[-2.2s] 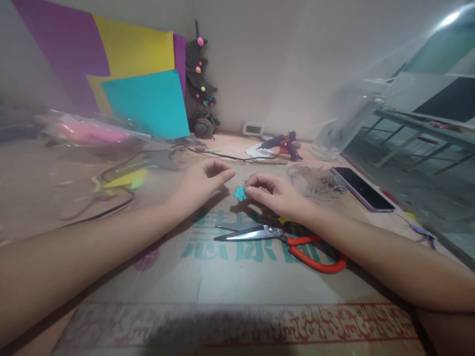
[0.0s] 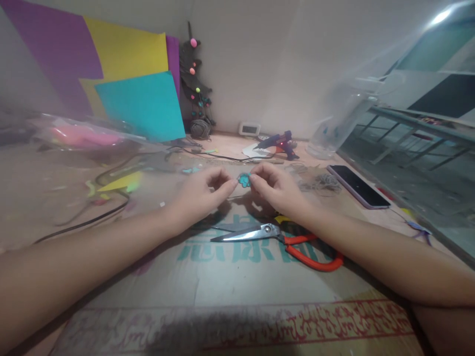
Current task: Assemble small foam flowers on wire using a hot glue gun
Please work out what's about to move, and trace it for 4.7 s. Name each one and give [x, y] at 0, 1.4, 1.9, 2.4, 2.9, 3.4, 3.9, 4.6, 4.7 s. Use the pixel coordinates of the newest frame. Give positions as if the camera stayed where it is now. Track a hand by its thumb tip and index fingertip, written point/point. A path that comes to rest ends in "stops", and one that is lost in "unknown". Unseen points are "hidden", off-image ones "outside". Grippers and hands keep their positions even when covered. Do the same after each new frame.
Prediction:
left hand: [240, 182]/[231, 191] [228, 166]/[224, 172] [226, 169]/[229, 165] [238, 182]/[236, 179] [199, 154]/[205, 167] [234, 168]/[237, 175] [241, 187]/[243, 195] [242, 188]/[240, 197] [242, 190]/[239, 200]
right hand: [249, 177]/[253, 183] [248, 182]/[251, 187] [252, 181]/[254, 187] [250, 184]/[252, 188] [258, 173]/[260, 179] [253, 180]/[255, 187] [251, 183]/[253, 187] [248, 187]/[251, 191] [248, 186]/[250, 191]

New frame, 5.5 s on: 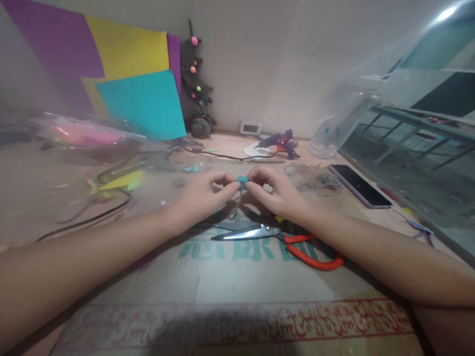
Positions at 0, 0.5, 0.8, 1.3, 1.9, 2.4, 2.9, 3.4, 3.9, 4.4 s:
left hand: [241, 183]/[235, 195] [235, 176]/[232, 185] [233, 175]/[231, 183] [236, 180]/[230, 191] [238, 181]/[230, 191] [240, 184]/[234, 195] [240, 183]/[234, 196] [237, 190]/[233, 202] [239, 187]/[235, 194] [234, 180]/[229, 189]
right hand: [247, 184]/[250, 187] [242, 196]/[231, 166] [239, 185]/[231, 181] [244, 178]/[244, 176] [245, 183]/[244, 185] [241, 183]/[242, 180] [243, 177]/[244, 185] [241, 184]/[243, 187] [239, 187]/[243, 189] [242, 185]/[241, 183]

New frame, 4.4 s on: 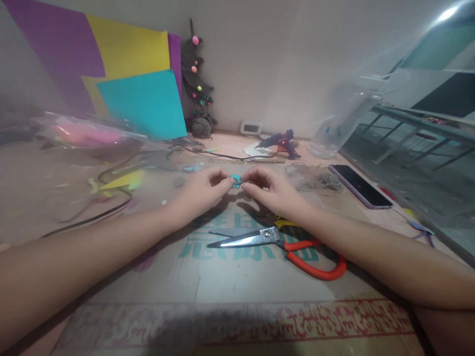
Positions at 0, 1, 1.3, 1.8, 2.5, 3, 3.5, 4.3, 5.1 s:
small teal foam flower with twine stem: [236, 181] [241, 184] [241, 185] [245, 175] [246, 174] [240, 182] [236, 172] [237, 173] [238, 176]
left hand: [235, 180]/[230, 188] [239, 183]/[237, 193] [241, 181]/[236, 189] [232, 171]/[227, 180] [236, 177]/[235, 174] [238, 174]/[237, 186] [239, 173]/[232, 177] [236, 173]/[231, 180] [236, 176]/[232, 181]
right hand: [242, 184]/[242, 183] [241, 183]/[245, 191] [241, 183]/[245, 190] [247, 173]/[251, 181] [248, 171]/[252, 179] [242, 178]/[247, 187] [243, 182]/[246, 186] [260, 170]/[260, 168] [290, 153]/[288, 143]

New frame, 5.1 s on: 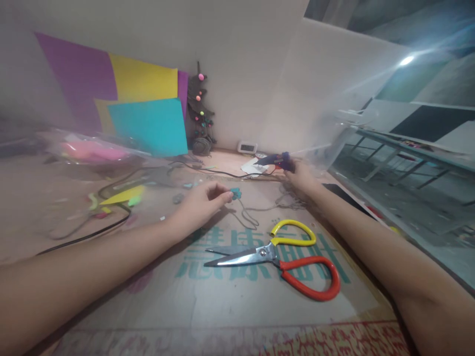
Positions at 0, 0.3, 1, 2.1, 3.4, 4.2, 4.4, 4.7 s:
small teal foam flower with twine stem: [235, 194] [234, 192] [231, 188] stops
dark blue hot glue gun: [279, 160] [291, 148] [273, 195] [271, 200] [270, 200] [271, 199] [271, 199] [287, 173]
left hand: [233, 193]/[229, 198] [233, 192]/[228, 198] [230, 188]/[225, 194] stops
right hand: [283, 171]/[281, 163] [285, 161]/[286, 157] [261, 204]/[267, 202] [260, 207]/[270, 209] [261, 207]/[270, 209] [261, 205]/[272, 208] [262, 204]/[272, 207] [279, 178]/[275, 184]

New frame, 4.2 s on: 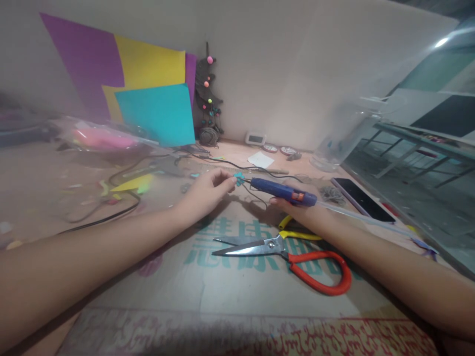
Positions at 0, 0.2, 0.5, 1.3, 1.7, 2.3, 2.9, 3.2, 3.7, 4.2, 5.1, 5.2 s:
small teal foam flower with twine stem: [239, 179] [240, 179] [238, 177] [240, 178] [239, 177] [241, 182] [246, 188] [244, 185] [246, 189] [249, 196] [246, 188] [247, 188]
dark blue hot glue gun: [282, 192] [283, 191] [302, 164] [287, 153] stops
left hand: [238, 179]/[233, 186] [237, 179]/[233, 186] [235, 178]/[231, 185] [238, 179]/[232, 186] [237, 179]/[233, 185] [239, 182]/[233, 188] [244, 188]/[237, 196] [242, 184]/[235, 192] [246, 188]/[238, 197] [248, 195]/[243, 202] [246, 187]/[238, 195] [245, 187]/[238, 194]
right hand: [270, 198]/[281, 201] [271, 197]/[282, 201] [292, 170]/[286, 176] [286, 160]/[286, 157] [290, 155]/[282, 152] [254, 189]/[254, 192] [258, 183]/[259, 184] [251, 191]/[244, 194] [254, 190]/[250, 186] [253, 190]/[255, 190] [249, 194]/[247, 191] [250, 193]/[246, 192]

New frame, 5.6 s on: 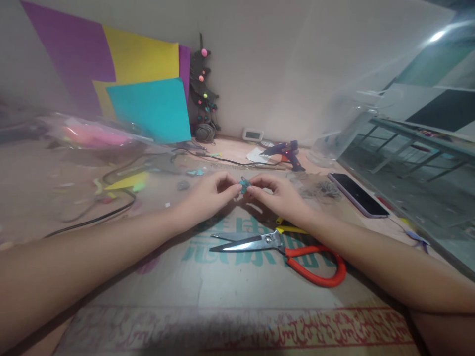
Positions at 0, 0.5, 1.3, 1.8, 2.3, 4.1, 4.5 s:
small teal foam flower with twine stem: [244, 186] [245, 186] [245, 187] [241, 179] [236, 175] [243, 190] [243, 190]
scissors with red and yellow handles: [275, 240] [275, 240] [275, 240] [275, 240] hidden hidden [287, 192]
left hand: [242, 186]/[235, 193] [242, 187]/[235, 195] [244, 190]/[238, 197] [239, 182]/[235, 190] [237, 177]/[231, 187] [242, 189]/[235, 197] [242, 188]/[236, 196]
right hand: [248, 189]/[245, 190] [250, 183]/[247, 194] [251, 183]/[249, 194] [281, 196]/[269, 195] unknown

